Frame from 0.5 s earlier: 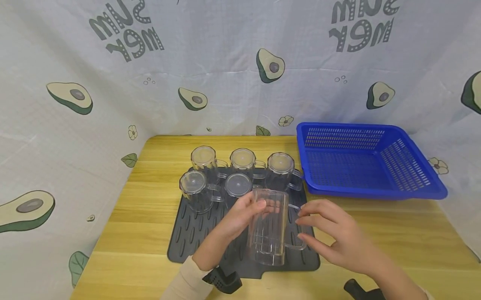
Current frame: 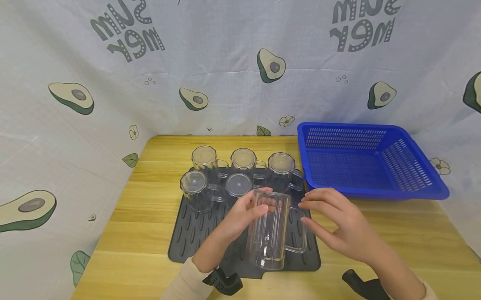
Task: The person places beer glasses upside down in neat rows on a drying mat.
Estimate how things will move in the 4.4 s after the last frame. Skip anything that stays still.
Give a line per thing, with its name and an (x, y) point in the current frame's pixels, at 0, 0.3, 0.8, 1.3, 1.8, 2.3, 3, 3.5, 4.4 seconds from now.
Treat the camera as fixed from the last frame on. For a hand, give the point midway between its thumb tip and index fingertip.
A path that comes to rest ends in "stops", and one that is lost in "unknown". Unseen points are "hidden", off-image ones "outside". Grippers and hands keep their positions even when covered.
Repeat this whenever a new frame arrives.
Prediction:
clear beer glass with handle: (268, 230) (269, 230) (272, 228) (274, 224) (277, 218) (281, 209) (281, 204) stops
left hand: (280, 198) (280, 199) (282, 205) (283, 208) (286, 206) (290, 202) (292, 198) (294, 197) (293, 193)
right hand: (312, 217) (310, 214) (306, 212) (305, 214) (308, 211) (311, 204) (310, 199) stops

